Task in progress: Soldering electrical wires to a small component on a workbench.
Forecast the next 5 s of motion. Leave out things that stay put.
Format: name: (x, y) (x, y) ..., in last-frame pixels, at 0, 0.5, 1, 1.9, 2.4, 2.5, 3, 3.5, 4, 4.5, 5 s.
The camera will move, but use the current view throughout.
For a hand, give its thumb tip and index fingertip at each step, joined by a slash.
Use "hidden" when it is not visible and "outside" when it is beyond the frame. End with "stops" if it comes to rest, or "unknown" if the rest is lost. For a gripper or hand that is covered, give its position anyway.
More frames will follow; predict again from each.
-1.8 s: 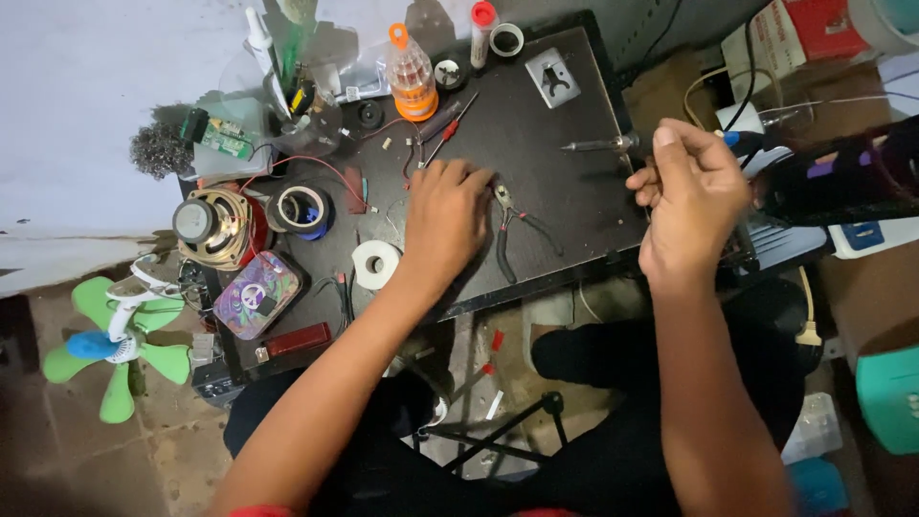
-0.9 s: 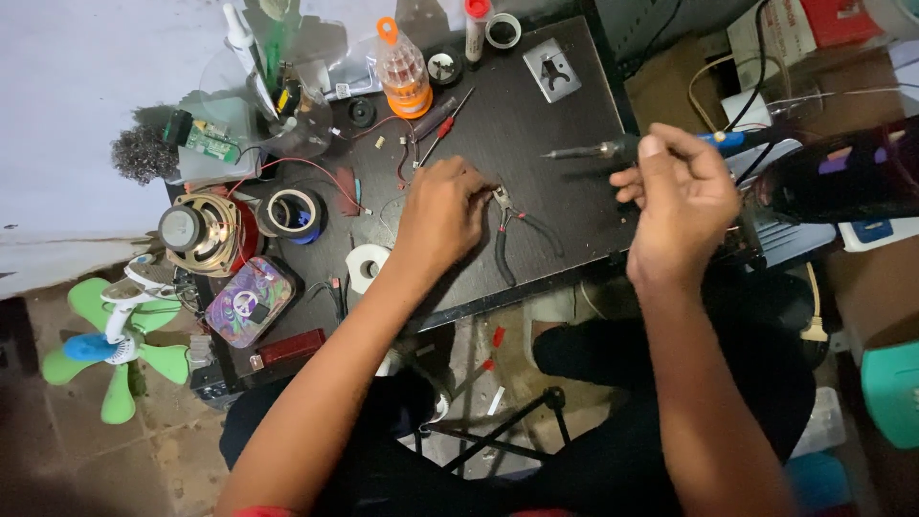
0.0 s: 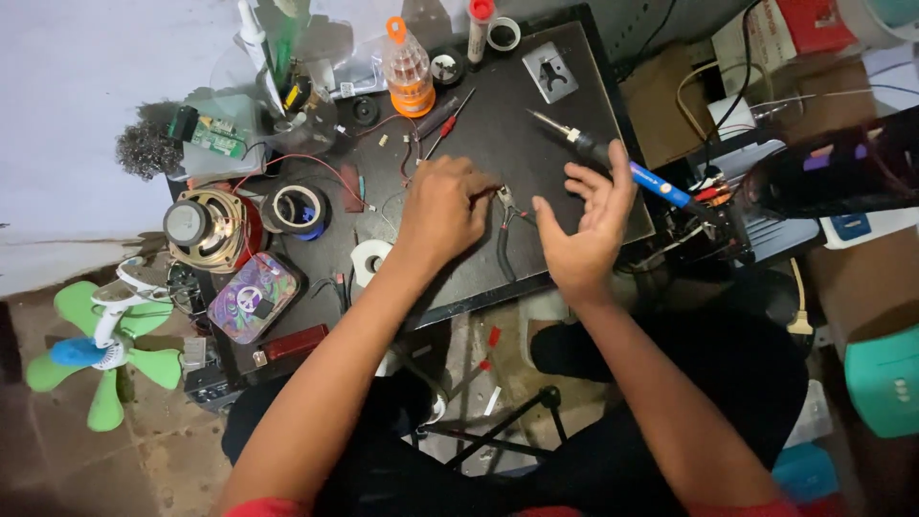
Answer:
blue-handled soldering iron: (617, 164) (611, 189) (601, 205) (593, 207) (593, 207) (593, 207) (594, 209) (592, 212) (686, 161) (629, 143) (604, 126)
left hand: (482, 197)/(491, 193) (483, 200)/(490, 189) (484, 201)/(493, 189) (485, 204)/(491, 195) (489, 206)/(493, 194) (488, 208)/(493, 193) (486, 207)/(490, 188) (484, 207)/(488, 184) (458, 230)/(458, 225) (457, 245)/(457, 233) (483, 196)/(471, 222)
right hand: (541, 198)/(624, 149) (533, 221)/(606, 163) (519, 236)/(603, 191) (514, 236)/(589, 189) (515, 234)/(587, 188) (515, 235)/(587, 186) (499, 246)/(592, 189) (498, 255)/(586, 193) (663, 170)/(697, 151) (627, 140)/(637, 132) (595, 127)/(641, 92)

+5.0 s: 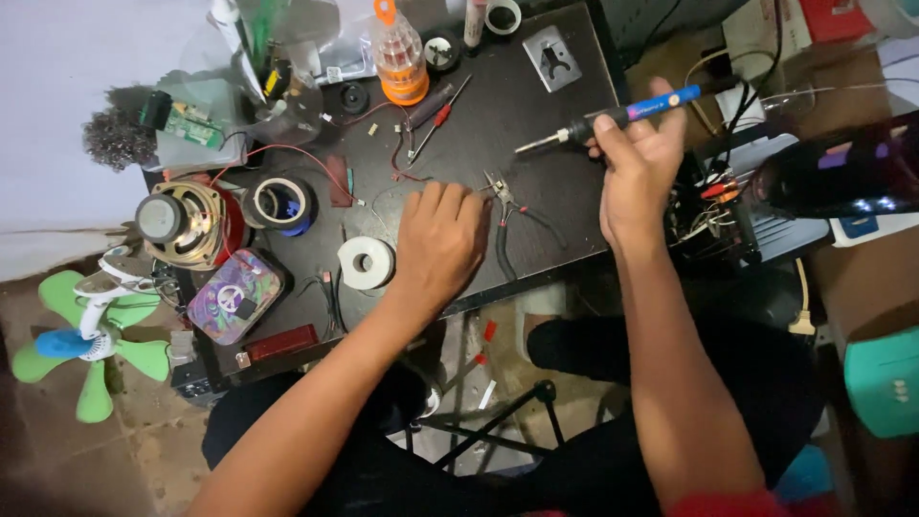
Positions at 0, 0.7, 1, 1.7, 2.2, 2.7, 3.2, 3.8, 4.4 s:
blue-handled soldering iron: (613, 119) (599, 126) (595, 127) (592, 128) (590, 127) (590, 127) (593, 126) (590, 127) (597, 131)
left hand: (482, 194)/(469, 221) (471, 195)/(479, 192) stops
right hand: (603, 121)/(654, 82) (600, 125)/(633, 82) (595, 126)/(631, 82) (586, 128)/(626, 83) (586, 128)/(626, 85) (587, 128)/(626, 84) (588, 128)/(628, 84) (586, 128)/(626, 83) (595, 130)/(619, 106)

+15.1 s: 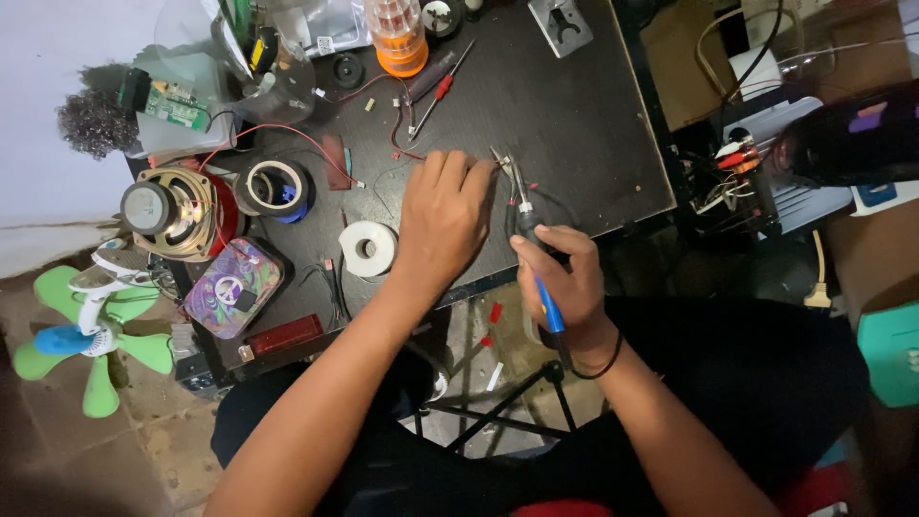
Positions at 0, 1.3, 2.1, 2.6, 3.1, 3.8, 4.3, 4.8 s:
blue-handled soldering iron: (534, 256) (568, 238) (539, 253) (534, 258) (533, 258) (531, 258) (531, 259) (566, 238)
right hand: (528, 250)/(514, 238) (554, 235)/(547, 225) (530, 248)/(524, 233) (525, 252)/(516, 239) (524, 251)/(516, 238) (522, 251)/(513, 239) (521, 252)/(511, 239) (556, 235)/(554, 223)

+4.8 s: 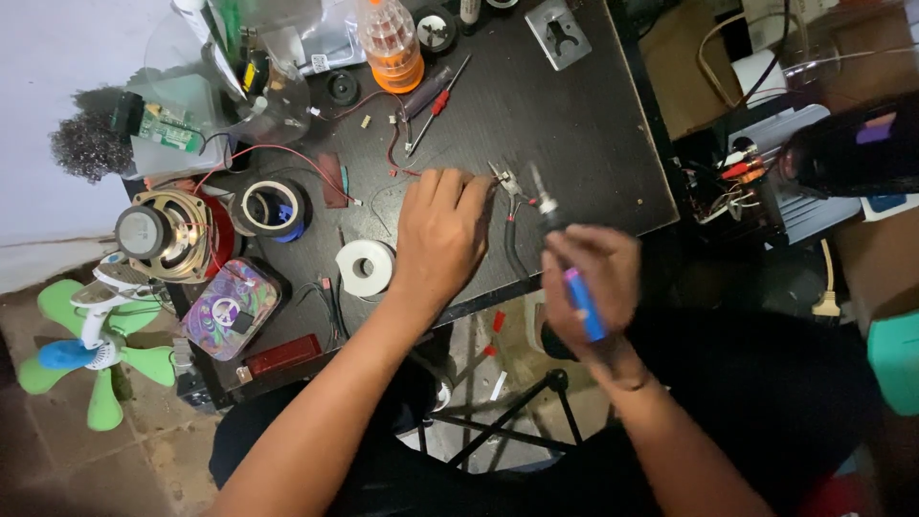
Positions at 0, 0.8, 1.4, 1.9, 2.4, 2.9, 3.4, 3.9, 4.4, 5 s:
blue-handled soldering iron: (566, 256) (629, 80) (578, 82) (579, 79) (560, 68) (549, 67) (546, 62) (545, 64) stops
left hand: (485, 192)/(484, 187) (469, 179)/(478, 171) (465, 163)/(466, 168) (469, 194)/(477, 187) (476, 185)/(483, 179) (471, 190)/(480, 183) stops
right hand: (555, 253)/(554, 241) (633, 46)/(612, 82) (568, 53)/(565, 89) (566, 54)/(564, 86) (549, 40)/(549, 76) (533, 43)/(536, 74) (528, 44)/(532, 74) (526, 43)/(531, 73) (522, 44)/(529, 74) (519, 47)/(527, 77)

